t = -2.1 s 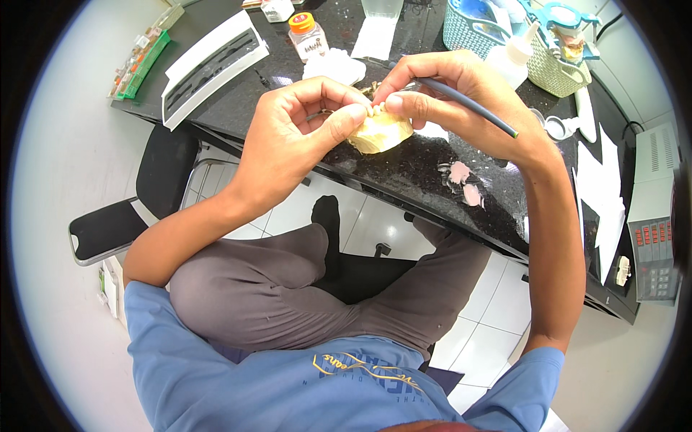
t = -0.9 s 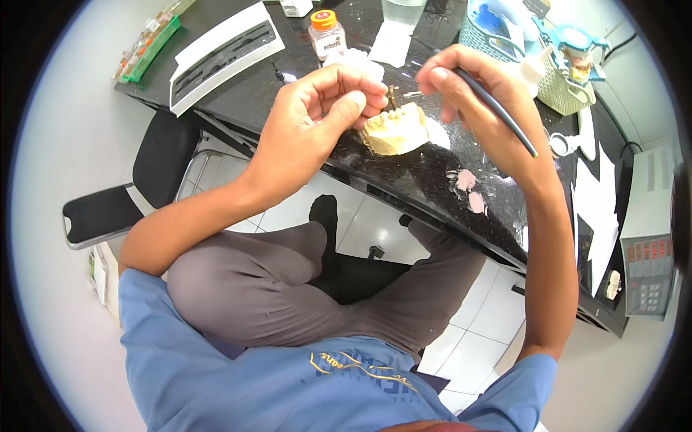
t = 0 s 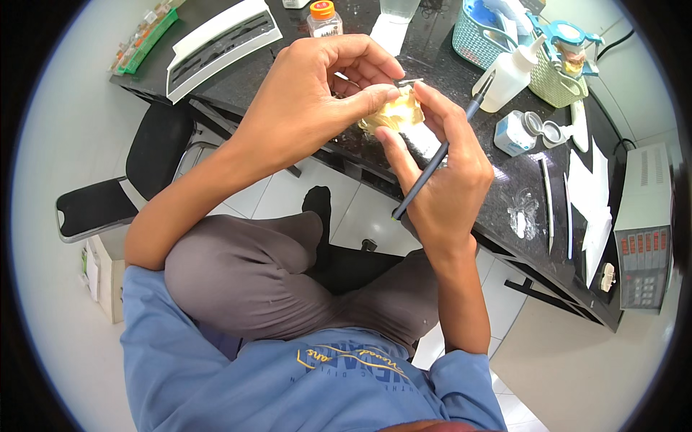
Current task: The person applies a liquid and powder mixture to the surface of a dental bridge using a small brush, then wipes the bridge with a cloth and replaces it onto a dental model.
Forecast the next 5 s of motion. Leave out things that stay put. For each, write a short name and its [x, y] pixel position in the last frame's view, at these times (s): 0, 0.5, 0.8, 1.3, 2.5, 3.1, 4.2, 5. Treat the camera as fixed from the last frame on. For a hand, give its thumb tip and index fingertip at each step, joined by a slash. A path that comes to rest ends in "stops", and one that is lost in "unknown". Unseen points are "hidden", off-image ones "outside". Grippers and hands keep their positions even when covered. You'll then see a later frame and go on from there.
dark blue-handled brush: [441, 154] [439, 151] [446, 148] [560, 207] [518, 251] [495, 243] [482, 244] [549, 220]
dental bridge: [394, 94] [396, 91] [395, 88] [353, 36] [424, 195] [429, 195] [430, 195] [428, 202]
left hand: [392, 94]/[392, 77] [390, 95]/[388, 81] [389, 95]/[388, 82] [337, 35]/[352, 25] [423, 201]/[413, 169] [426, 203]/[415, 175] [422, 204]/[416, 179] [423, 209]/[415, 188]
right hand: [384, 132]/[423, 89] [384, 131]/[424, 88] [386, 128]/[427, 90] [596, 223]/[552, 139] [490, 224]/[499, 221] [474, 241]/[490, 224] [465, 239]/[480, 228] [536, 241]/[553, 219]

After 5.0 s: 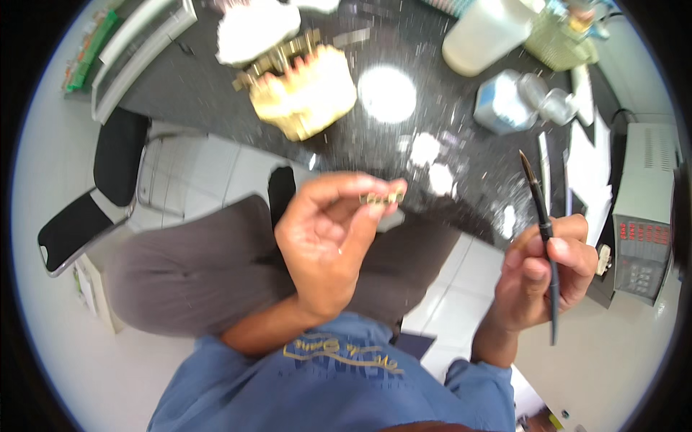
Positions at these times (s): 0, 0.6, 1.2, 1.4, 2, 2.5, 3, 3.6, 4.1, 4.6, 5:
dark blue-handled brush: [548, 240] hidden outside outside [524, 258] [503, 253] [496, 252] [458, 254] stops
dental bridge: [382, 199] [312, 232] [289, 197] [309, 197] [387, 189] [383, 187] [389, 183] [388, 183] [391, 183] stops
left hand: [376, 207]/[363, 182] [308, 237]/[293, 214] [291, 206]/[274, 184] [311, 207]/[294, 184] [379, 196]/[365, 163] [377, 197]/[364, 160] [384, 196]/[369, 156] [384, 196]/[370, 158] [385, 195]/[372, 160] [389, 196]/[377, 162] [389, 195]/[378, 161]

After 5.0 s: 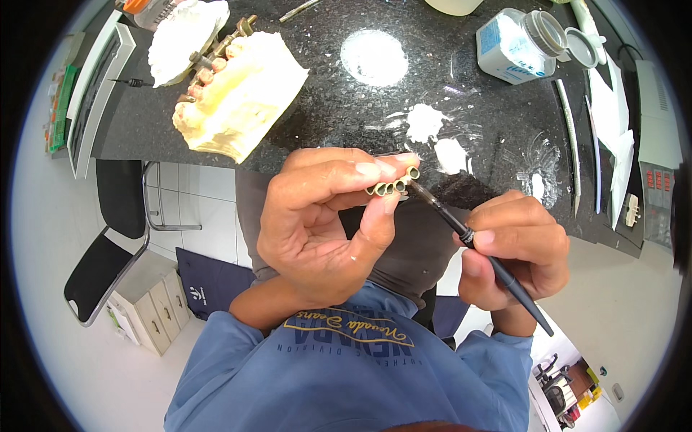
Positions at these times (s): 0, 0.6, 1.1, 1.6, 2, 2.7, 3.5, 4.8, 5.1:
dark blue-handled brush: [487, 255] [484, 255] [539, 251] [529, 246] [518, 250] [480, 257] [479, 254] [612, 110] [666, 189]
dental bridge: [394, 185] [394, 185] [389, 186] [386, 188] [389, 186] [391, 185] [392, 185] [535, 248] [544, 273]
white tissue cloth: [604, 108] [604, 108] [604, 108] [604, 108] [604, 108] [604, 108] [604, 108] [594, 100] [642, 139]
left hand: [390, 194]/[363, 163] [391, 197]/[360, 167] [384, 196]/[358, 172] [387, 199]/[347, 171] [387, 197]/[355, 165] [391, 196]/[360, 166] [391, 196]/[359, 163] [522, 261]/[532, 213] [533, 290]/[546, 228]
right hand: [445, 242]/[479, 233] [447, 242]/[477, 232] [506, 239]/[520, 221] [496, 217]/[508, 210] [487, 238]/[508, 216] [448, 244]/[476, 239] [442, 245]/[474, 234] [609, 97]/[620, 90] [658, 138]/[658, 131]

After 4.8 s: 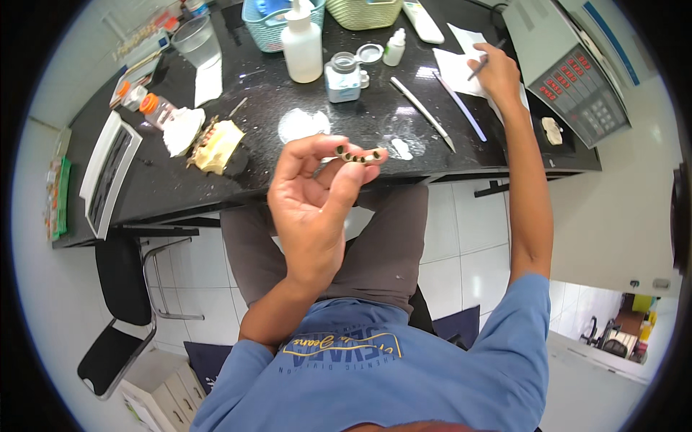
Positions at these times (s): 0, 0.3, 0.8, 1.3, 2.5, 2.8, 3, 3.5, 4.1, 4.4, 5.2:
dark blue-handled brush: [479, 67] [533, 75] [491, 205] [479, 250] [455, 256] [461, 257] [459, 255] [466, 222] [544, 110] [452, 150] [384, 140]
dental bridge: [358, 157] [370, 164] [385, 197] [378, 217] [368, 218] [368, 222] [369, 223] [362, 202] [170, 135] [195, 130] [212, 131]
white tissue cloth: [458, 71] [479, 61] [422, 178] [413, 195] [400, 213] [400, 210] [397, 212] [400, 182] [429, 84] stops
left hand: [355, 166]/[339, 141] [364, 173]/[354, 144] [377, 208]/[363, 166] [373, 230]/[353, 177] [365, 231]/[351, 194] [362, 233]/[349, 198] [364, 235]/[348, 202] [359, 213]/[342, 183] [162, 141]/[160, 112] [186, 135]/[198, 109] [204, 139]/[205, 114]
right hand: [470, 59]/[478, 47] [494, 49]/[497, 45] [426, 182]/[425, 148] [406, 225]/[412, 196] [390, 231]/[392, 213] [402, 225]/[402, 207] [401, 233]/[398, 217] [431, 170]/[420, 156] [535, 67]/[535, 58] [417, 83]/[407, 67] [341, 100]/[329, 91]

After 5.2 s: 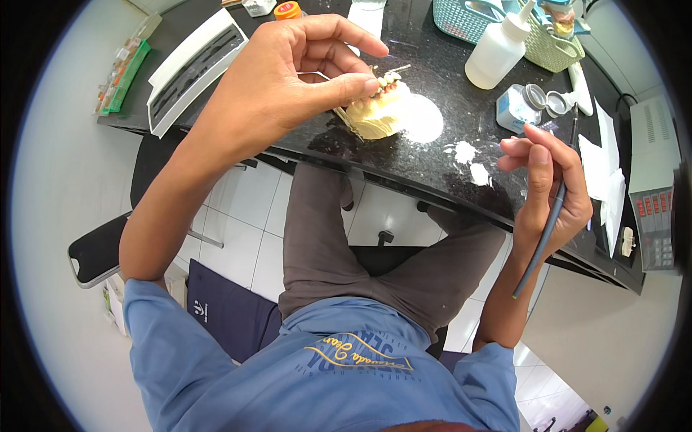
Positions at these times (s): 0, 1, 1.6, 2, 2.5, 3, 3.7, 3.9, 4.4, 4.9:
dark blue-handled brush: [556, 207] [543, 195] [479, 166] [463, 149] [466, 135] [468, 132] [466, 127] [464, 124] stops
left hand: [377, 86]/[379, 58] [373, 86]/[372, 77] [371, 84]/[372, 76] [367, 113]/[362, 68] [382, 142]/[358, 86] [381, 145]/[352, 86] [384, 135]/[366, 89] stops
right hand: [538, 142]/[528, 123] [513, 143]/[504, 125] [446, 111]/[432, 93] [397, 126]/[409, 68] [405, 132]/[401, 75] [402, 132]/[394, 73] [404, 128]/[403, 81] [400, 132]/[394, 76] [399, 133]/[388, 73] [398, 130]/[387, 71]

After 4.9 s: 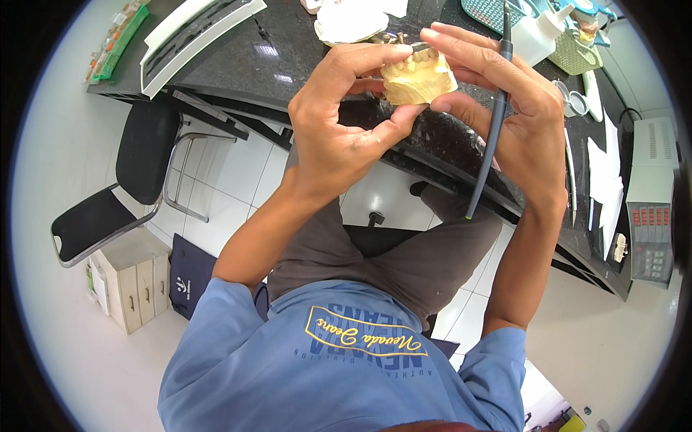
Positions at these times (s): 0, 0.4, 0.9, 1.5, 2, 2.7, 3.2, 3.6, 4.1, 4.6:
dark blue-handled brush: [500, 103] [498, 102] [494, 112] [498, 111] [516, 97] [516, 73] [505, 73] [510, 78] [500, 79] [540, 77]
dental bridge: [416, 56] [418, 54] [414, 44] [409, 35] [409, 41] [400, 35] [391, 38] [401, 45] [399, 64] [431, 24]
yellow dental model on articulator: [417, 79] [418, 77] [415, 71] [413, 63] [410, 69] [405, 66] [395, 67] [404, 72] [400, 90] [403, 99]
left hand: [413, 108]/[399, 51] [412, 104]/[400, 48] [418, 95]/[404, 33] [417, 89]/[399, 22] [412, 97]/[368, 13] [403, 89]/[337, 4] [401, 95]/[334, 3] [404, 103]/[342, 8] [398, 120]/[366, 36] [404, 138]/[375, 55]
right hand: [432, 101]/[429, 38] [432, 100]/[433, 34] [427, 93]/[446, 25] [425, 78]/[447, 16] [463, 31]/[454, 19] [422, 31]/[428, 35] [416, 36]/[426, 42] [426, 49]/[426, 45] [425, 68]/[426, 57] [447, 29]/[444, 31]

